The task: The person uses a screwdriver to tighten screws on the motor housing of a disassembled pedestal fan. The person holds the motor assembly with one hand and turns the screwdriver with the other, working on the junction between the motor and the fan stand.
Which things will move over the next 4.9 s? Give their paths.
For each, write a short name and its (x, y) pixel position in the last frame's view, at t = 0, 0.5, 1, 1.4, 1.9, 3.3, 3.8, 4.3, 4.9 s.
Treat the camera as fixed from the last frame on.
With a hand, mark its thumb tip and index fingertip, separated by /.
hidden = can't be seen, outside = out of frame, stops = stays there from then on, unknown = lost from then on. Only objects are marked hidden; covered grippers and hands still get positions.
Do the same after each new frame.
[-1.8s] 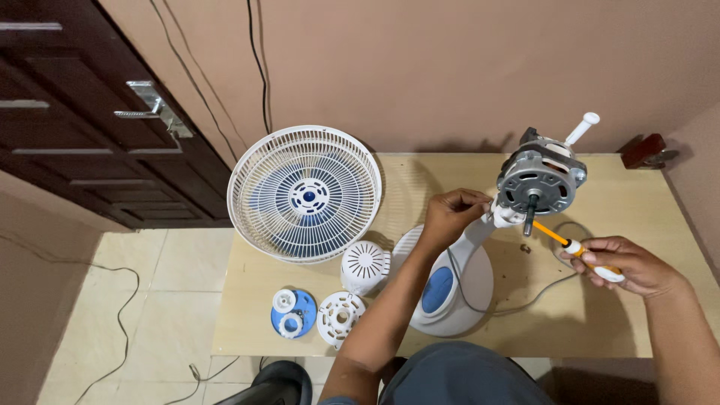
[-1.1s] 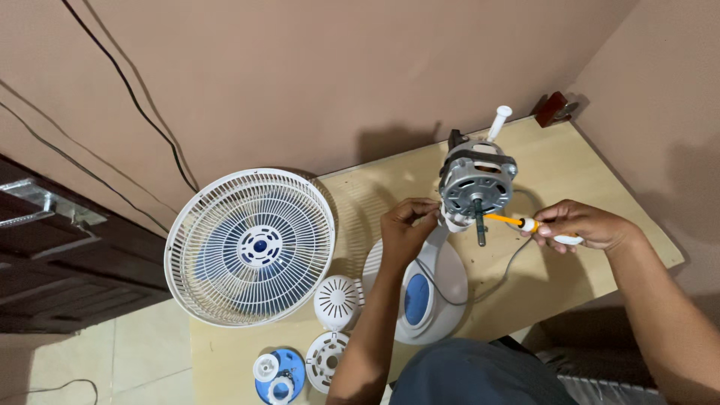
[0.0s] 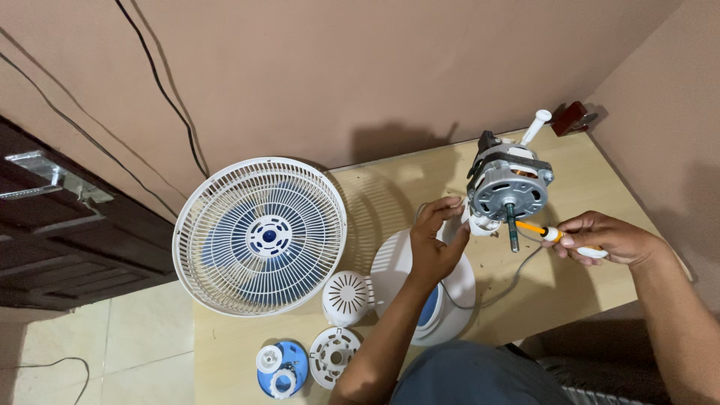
orange and white screwdriver: (552, 234) (546, 231) (546, 226) (551, 224) (531, 229) (523, 225) (558, 230) (522, 222) (520, 219)
white fan stand with exposed motor: (479, 225) (471, 221) (472, 221) (472, 218) (464, 222) stops
left hand: (467, 227)/(461, 209) (479, 226)/(458, 203) (482, 223)/(466, 203) (482, 218)/(465, 200) stops
right hand: (564, 242)/(547, 244) (556, 247)/(542, 239) (569, 243)/(563, 227) (572, 238)/(569, 219) (559, 244)/(547, 224) (551, 224)/(532, 233) (580, 246)/(580, 227) (553, 224)/(535, 223) (547, 219)/(530, 228)

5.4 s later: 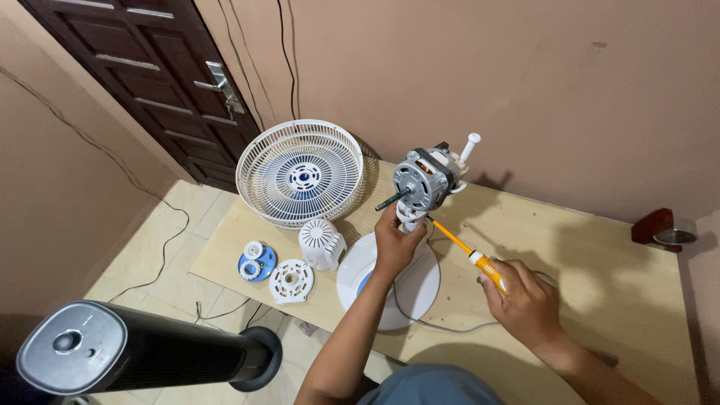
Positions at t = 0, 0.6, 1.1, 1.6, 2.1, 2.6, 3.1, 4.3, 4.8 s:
white fan stand with exposed motor: (409, 219) (410, 218) (410, 218) (410, 219) (411, 219) (413, 219) (413, 219) (418, 221) (427, 224)
left hand: (424, 225)/(416, 202) (425, 223)/(417, 204) (424, 224)/(416, 202) (424, 224)/(415, 202) (423, 225)/(416, 204) (426, 225)/(417, 206) (426, 224)/(416, 203) (438, 197)/(401, 136) (458, 209)/(433, 136)
right hand: (483, 281)/(494, 265) (484, 288)/(490, 270) (500, 269)/(495, 272) (493, 280)/(499, 267) (496, 278)/(491, 274) (490, 286)/(499, 272) (487, 283)/(495, 264) (486, 283)/(481, 277) (484, 296)/(482, 273)

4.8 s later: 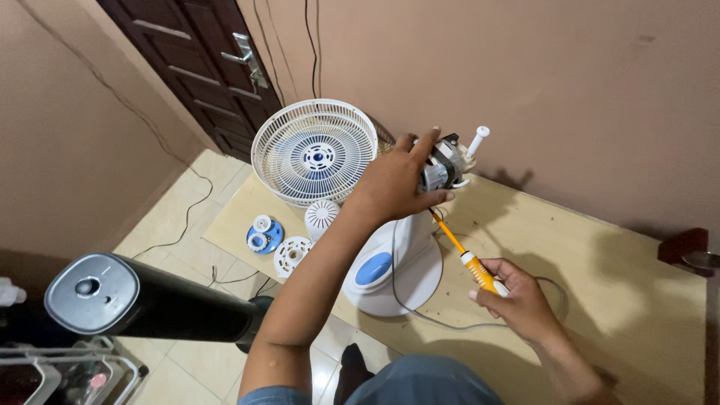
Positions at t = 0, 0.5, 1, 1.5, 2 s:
left hand: (450, 201)/(433, 123) (437, 204)/(424, 132) (434, 207)/(415, 135) (431, 205)/(410, 134) (431, 205)/(409, 132)
right hand: (472, 293)/(474, 270) (472, 291)/(476, 266) (489, 277)/(495, 263) (486, 271)/(484, 267) (492, 267)/(481, 269)

